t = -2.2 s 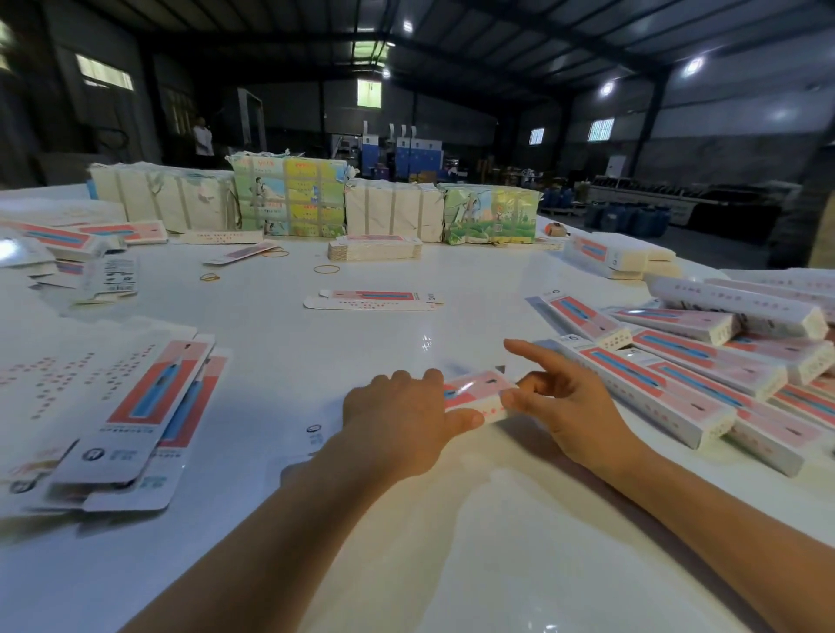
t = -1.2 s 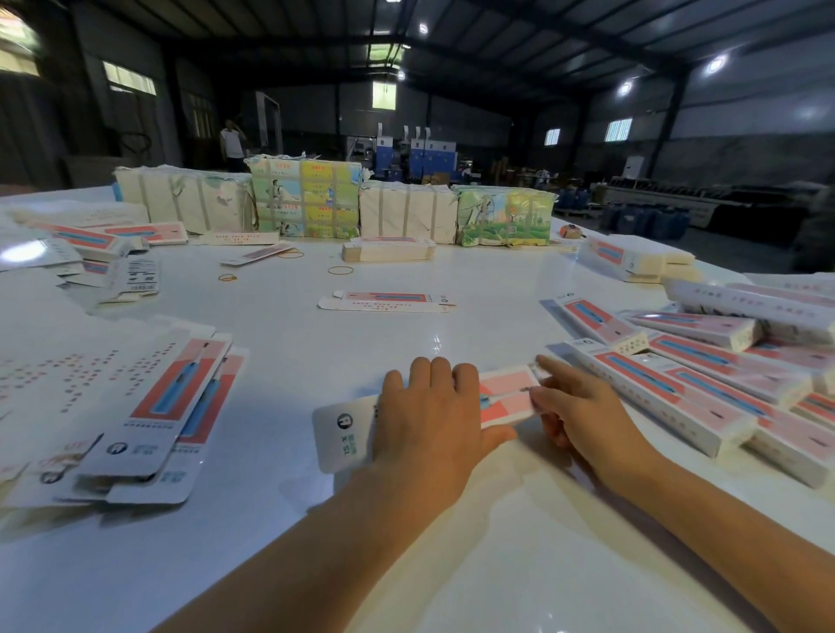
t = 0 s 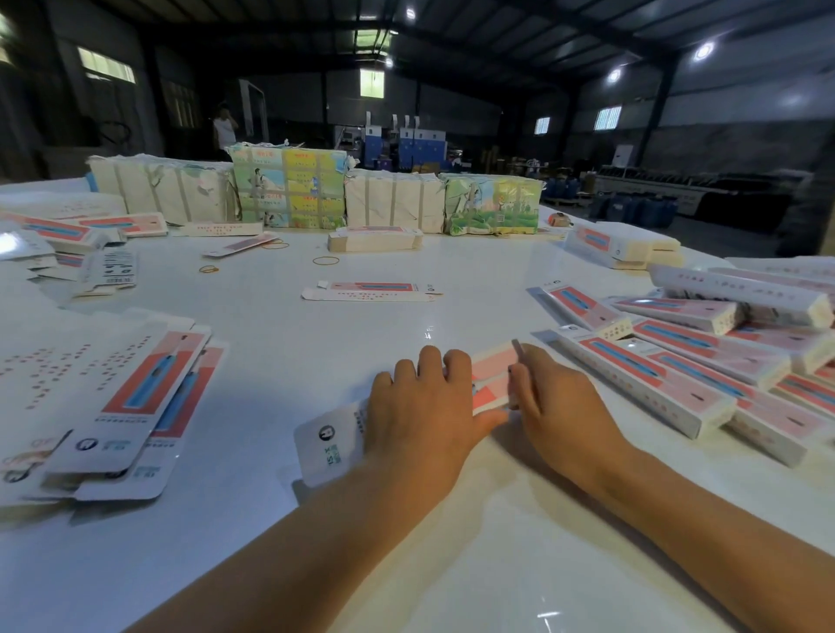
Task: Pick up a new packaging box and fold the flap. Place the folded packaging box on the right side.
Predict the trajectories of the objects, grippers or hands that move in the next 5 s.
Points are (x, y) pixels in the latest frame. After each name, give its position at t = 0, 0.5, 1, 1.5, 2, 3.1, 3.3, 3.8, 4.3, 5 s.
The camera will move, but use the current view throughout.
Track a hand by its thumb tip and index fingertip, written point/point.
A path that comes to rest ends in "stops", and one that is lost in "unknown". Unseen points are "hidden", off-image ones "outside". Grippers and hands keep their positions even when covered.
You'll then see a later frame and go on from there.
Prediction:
pink and white toothbrush box: (420, 403) (429, 397) (423, 399) (416, 396) (403, 398) (780, 286) (740, 278) hidden hidden hidden
pink and white toothbrush box: (130, 392) (130, 392) (130, 392) (130, 392) (130, 392) (130, 392) (130, 392) (130, 392) (103, 410) (394, 403)
left hand: (497, 412)/(440, 376) (499, 401)/(453, 337) (496, 415)/(442, 360) (494, 413)/(434, 376) (493, 410)/(430, 363) (494, 437)/(491, 427) (494, 437)/(491, 435) (480, 411)/(473, 400) (183, 376)/(143, 382) (436, 392)/(445, 345)
right hand: (509, 361)/(499, 373) (527, 356)/(506, 344) (532, 362)/(502, 371) (516, 354)/(494, 352) (496, 379)/(495, 321) (829, 275)/(819, 272) (757, 189)/(730, 195) (486, 399)/(472, 396) (487, 406)/(478, 408) (486, 394)/(472, 394)

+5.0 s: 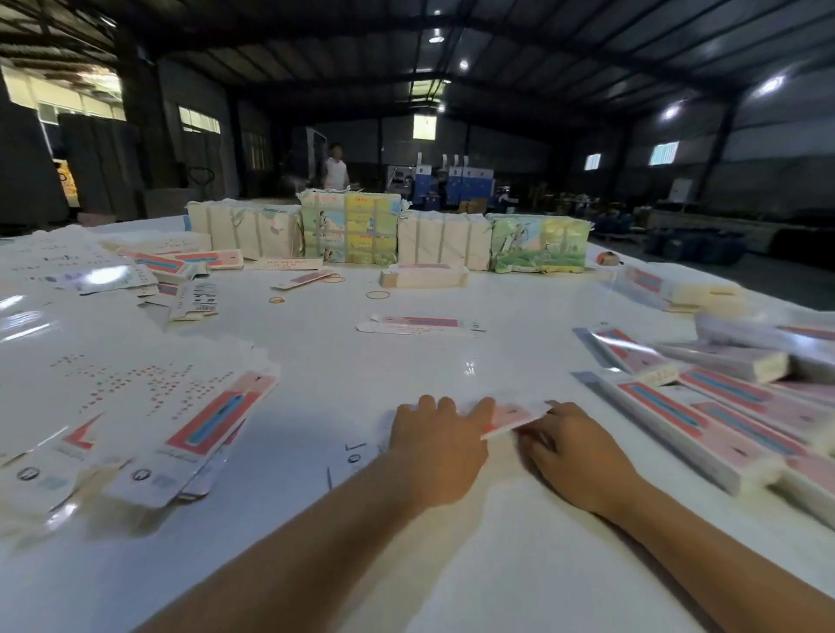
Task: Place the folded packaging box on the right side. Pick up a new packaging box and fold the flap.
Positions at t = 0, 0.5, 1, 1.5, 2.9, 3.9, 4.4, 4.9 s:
pink and white toothbrush box: (441, 435) (441, 432) (450, 426) (447, 415) (458, 429) (462, 435) (450, 434) (474, 410)
left hand: (480, 428)/(489, 384) (496, 432)/(483, 380) (512, 427)/(492, 363) (512, 406)/(489, 343) (533, 427)/(512, 363) (541, 447)/(531, 368) (529, 437)/(510, 365) (536, 436)/(497, 390)
right hand: (528, 433)/(514, 432) (567, 400)/(553, 396) (538, 409)/(544, 354) (544, 395)/(553, 364) (548, 390)/(531, 380) (561, 404)/(534, 401) (531, 414)/(519, 389) (537, 435)/(521, 367)

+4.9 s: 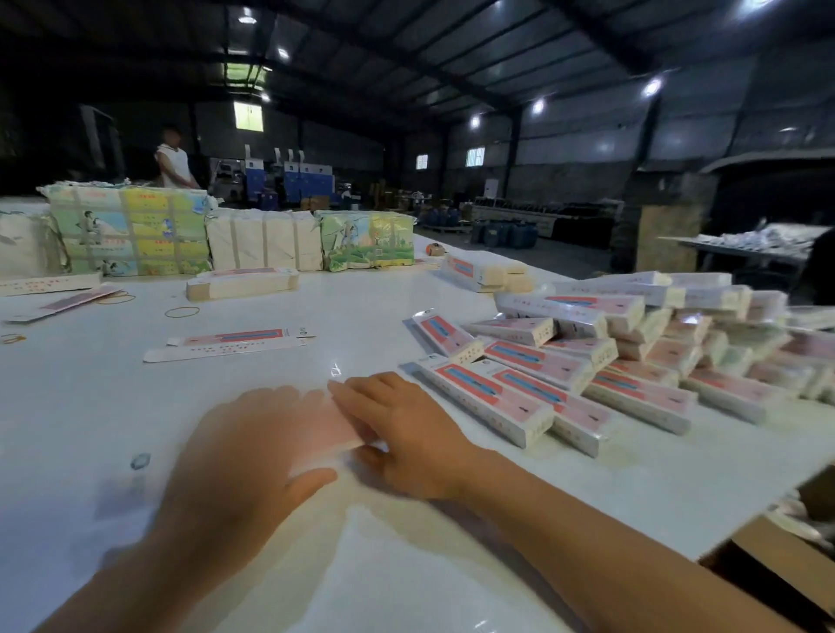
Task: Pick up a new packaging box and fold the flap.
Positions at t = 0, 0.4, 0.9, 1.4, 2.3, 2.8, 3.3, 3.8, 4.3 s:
pink and white toothbrush box: (267, 441) (608, 203) hidden hidden hidden hidden hidden hidden hidden
pink and white toothbrush box: outside outside outside outside outside (254, 479) (227, 483) (228, 471) (239, 467)
left hand: (341, 451)/(308, 405) (350, 484)/(350, 479) (353, 472)/(364, 455) (335, 458)/(344, 454) outside (329, 459)/(335, 396) (319, 455)/(286, 379) (327, 446)/(284, 372) (324, 456)/(302, 405)
right hand: (358, 442)/(333, 375) (637, 233)/(639, 221) (486, 259)/(474, 246) (345, 440)/(334, 442) (352, 442)/(338, 451) (349, 441)/(345, 448) (347, 415)/(340, 381) (351, 420)/(344, 355) (349, 418)/(351, 346)

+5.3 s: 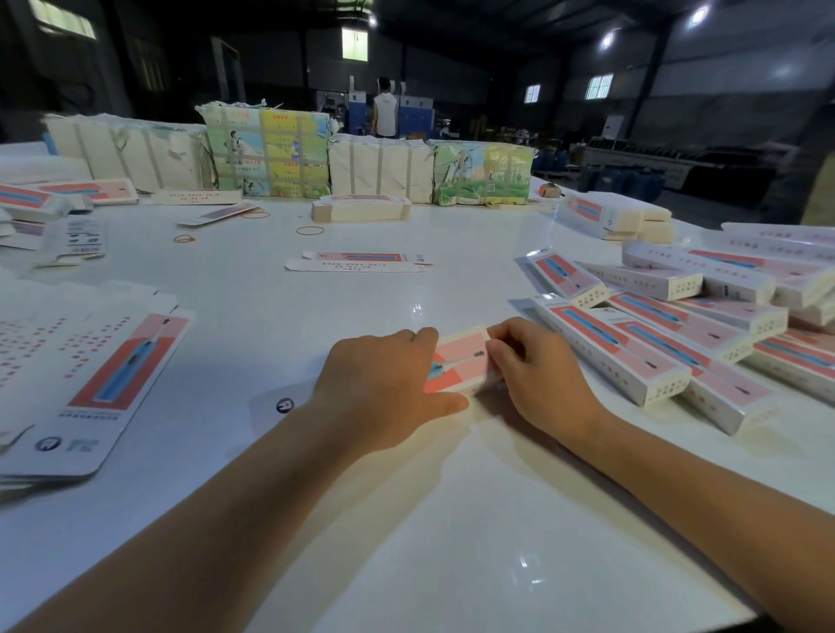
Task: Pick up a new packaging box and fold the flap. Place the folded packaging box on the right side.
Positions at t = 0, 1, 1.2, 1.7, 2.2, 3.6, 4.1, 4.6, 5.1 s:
pink and white toothbrush box: (391, 378) (416, 360) (407, 368) (402, 362) (400, 367) (583, 187) outside hidden hidden
left hand: (469, 386)/(437, 333) (493, 358)/(443, 304) (489, 358)/(444, 305) (482, 360)/(436, 302) (474, 376)/(431, 307) (486, 371)/(464, 339) (479, 401)/(489, 386) (474, 384)/(472, 382) (259, 330)/(238, 329)
right hand: (492, 336)/(480, 345) (491, 309)/(482, 306) (491, 316)/(486, 342) (501, 317)/(481, 316) (516, 324)/(500, 347) (607, 219)/(621, 173) outside (461, 365)/(449, 370) (465, 372)/(447, 365)

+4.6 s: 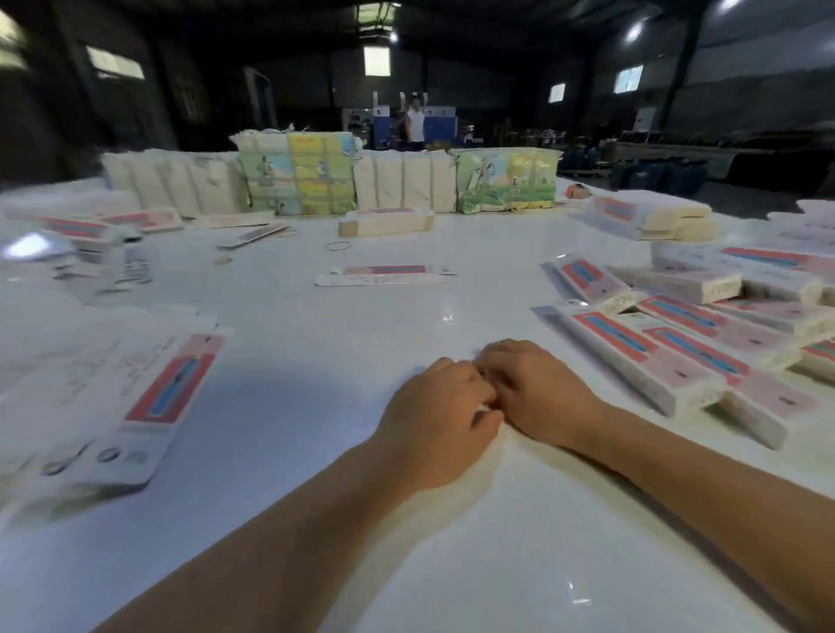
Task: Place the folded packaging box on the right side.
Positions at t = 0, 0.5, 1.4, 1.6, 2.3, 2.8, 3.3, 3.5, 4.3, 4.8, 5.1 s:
pink and white toothbrush box: (157, 398) (157, 398) (150, 371) (357, 343) (427, 372) (426, 370) (425, 364) (427, 366) (415, 368) (420, 380) (419, 378)
left hand: (497, 397)/(495, 394) (288, 346)/(268, 347) (202, 328)/(206, 301) (367, 325)/(443, 268) (486, 382)/(457, 315) (489, 376)/(452, 313) (467, 375)/(459, 312) (470, 376)/(460, 310) (476, 364)/(457, 297) (490, 393)/(477, 314) (489, 388)/(475, 310)
right hand: (484, 377)/(472, 381) (489, 383)/(471, 376) (484, 376)/(469, 375) (483, 374)/(470, 367) (544, 306)/(533, 274) (509, 341)/(508, 287) (514, 349)/(514, 276) (511, 352)/(509, 285) (506, 334)/(493, 310) (511, 353)/(510, 360) (507, 348)/(512, 333)

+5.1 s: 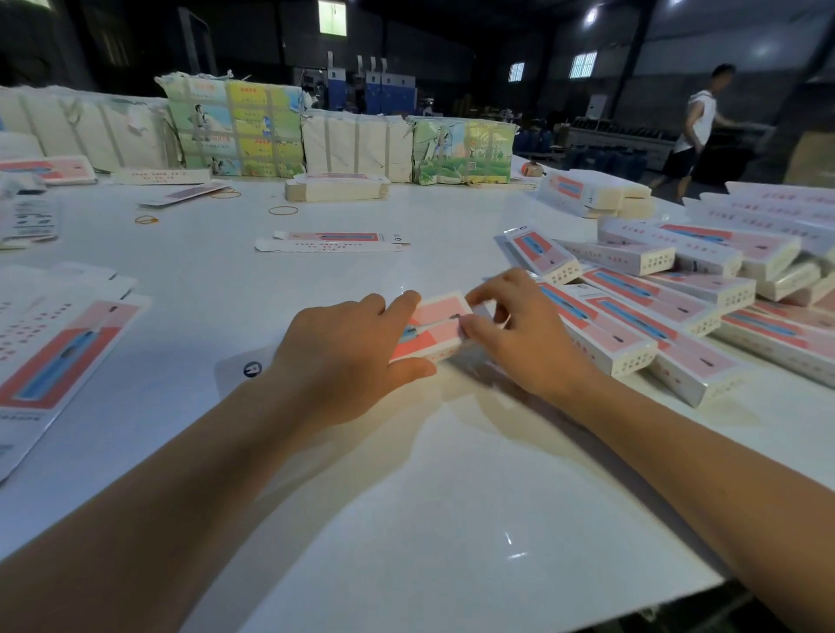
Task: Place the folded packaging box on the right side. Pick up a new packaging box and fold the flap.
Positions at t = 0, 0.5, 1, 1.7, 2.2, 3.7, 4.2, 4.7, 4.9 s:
pink and white toothbrush box: (368, 345) (371, 343) (340, 352) (344, 352) (346, 355) (527, 139) outside hidden hidden
left hand: (440, 354)/(427, 274) (451, 350)/(432, 269) (467, 341)/(436, 252) (461, 350)/(446, 259) (450, 357)/(422, 280) (458, 366)/(439, 345) (478, 357)/(457, 361) (450, 364)/(444, 363) (443, 362)/(439, 366)
right hand: (459, 314)/(465, 300) (460, 304)/(462, 313) (452, 290)/(430, 292) (458, 309)/(435, 298) (470, 310)/(435, 318) (580, 183)/(615, 136) outside (451, 322)/(444, 332) (435, 350)/(420, 358)

